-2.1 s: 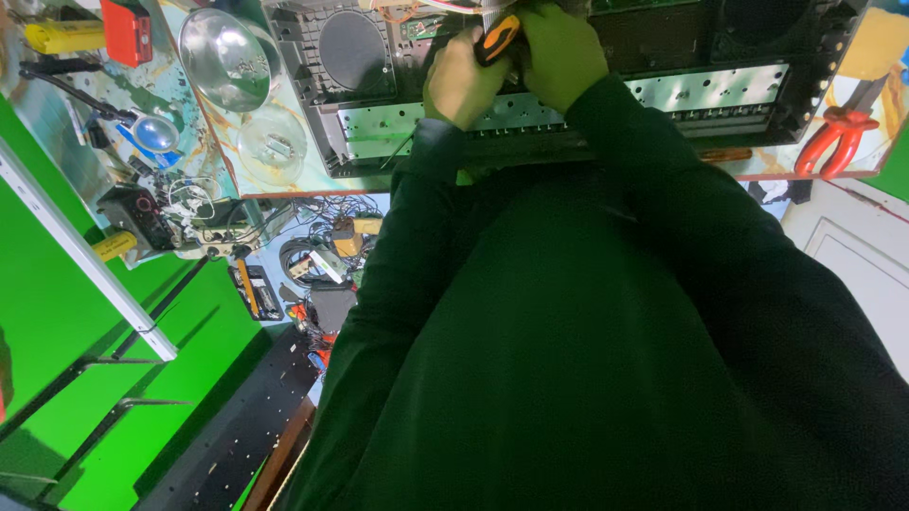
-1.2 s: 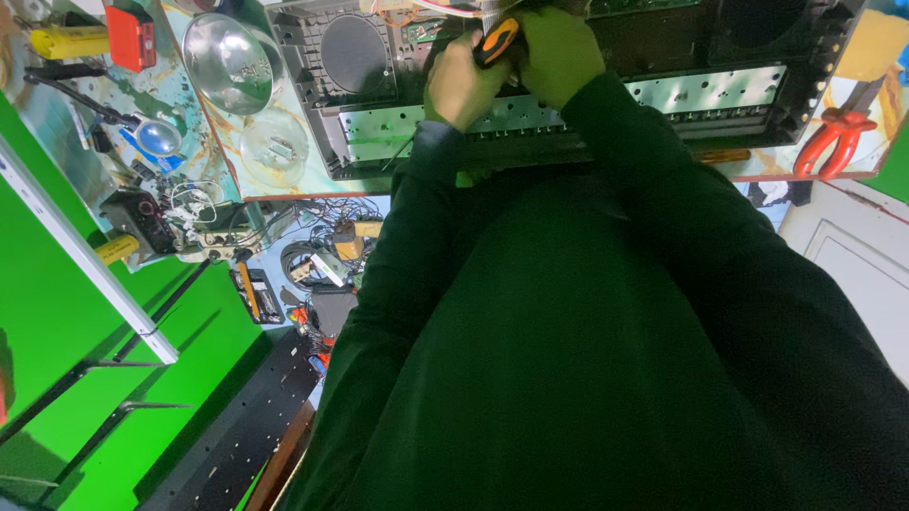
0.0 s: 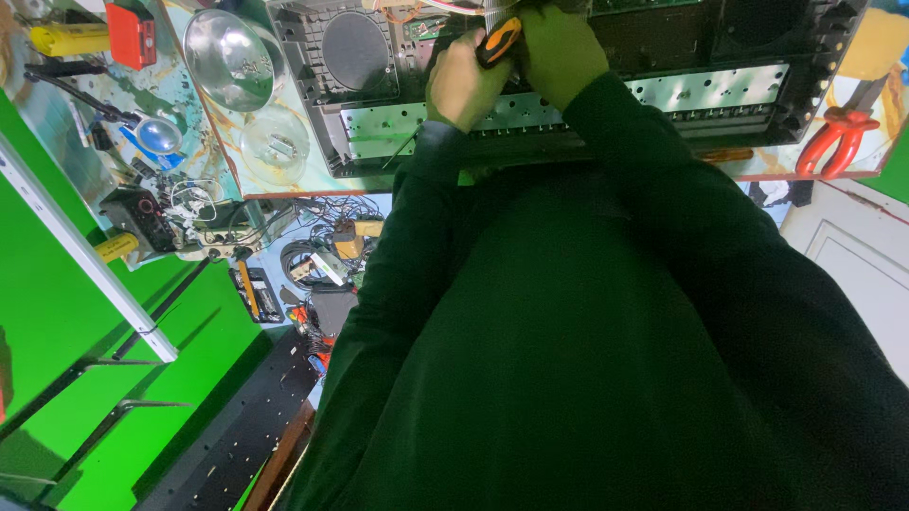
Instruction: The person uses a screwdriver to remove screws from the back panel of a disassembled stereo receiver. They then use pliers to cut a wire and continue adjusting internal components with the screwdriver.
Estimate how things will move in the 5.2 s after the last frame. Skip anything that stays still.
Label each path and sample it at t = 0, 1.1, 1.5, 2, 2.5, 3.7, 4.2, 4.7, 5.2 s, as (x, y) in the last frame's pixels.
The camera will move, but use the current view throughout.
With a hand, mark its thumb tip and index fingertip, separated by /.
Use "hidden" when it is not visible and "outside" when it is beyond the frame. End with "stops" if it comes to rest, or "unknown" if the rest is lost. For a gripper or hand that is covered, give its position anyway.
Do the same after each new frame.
orange and black screwdriver: (501, 40) (711, 116) (688, 94) (642, 107) (643, 100) (650, 94) (653, 84) (652, 86) (639, 80)
left hand: (505, 62)/(495, 41) (600, 108)/(593, 66) (513, 66)/(480, 44) (518, 63)/(497, 44) stops
right hand: (519, 51)/(525, 28) (576, 114)/(563, 98) (577, 71)/(572, 60) (551, 67)/(555, 52) (549, 66)/(553, 52) (549, 62)/(553, 51) (552, 60)/(556, 49) (552, 60)/(556, 50) (545, 61)/(550, 56)

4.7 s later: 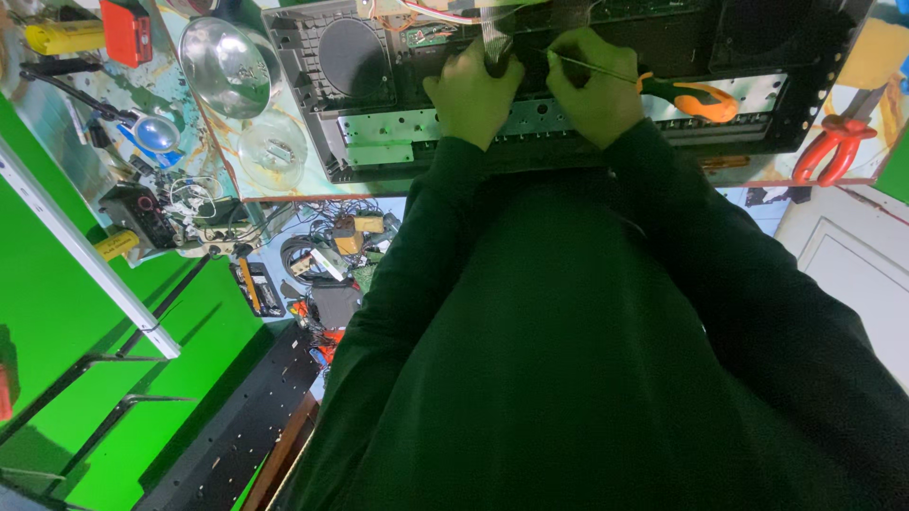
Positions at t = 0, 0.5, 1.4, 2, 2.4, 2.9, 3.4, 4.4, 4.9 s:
orange and black screwdriver: (650, 87) (638, 81) (575, 27) (555, 19) (528, 36) (548, 60) (546, 39) (542, 45) (531, 69)
left hand: (517, 66)/(495, 50) (517, 65)/(493, 48) (473, 48)/(471, 20) (569, 53)/outside (551, 57)/outside (521, 74)/(527, 14) (533, 50)/outside (517, 71)/(526, 31) (536, 87)/(528, 37)
right hand: (549, 60)/(553, 49) (542, 61)/(546, 56) (532, 50)/(530, 37) (528, 39)/(525, 24) (550, 63)/(569, 15) (537, 73)/(538, 23) (537, 40)/(531, 5) (529, 61)/(528, 8) (541, 76)/(534, 45)

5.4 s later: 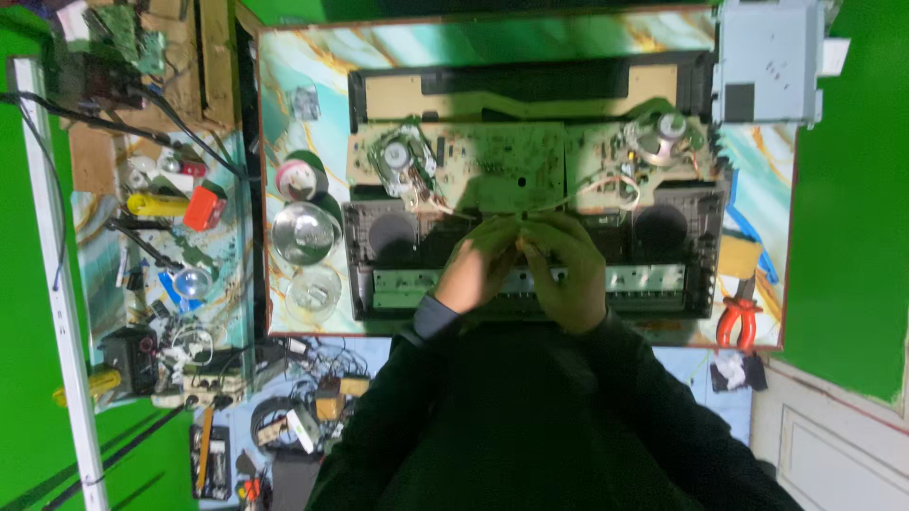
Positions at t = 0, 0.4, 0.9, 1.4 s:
right hand: (528, 246)/(528, 229) (523, 251)/(519, 235) (516, 253)/(508, 229) (504, 252)/(512, 223)

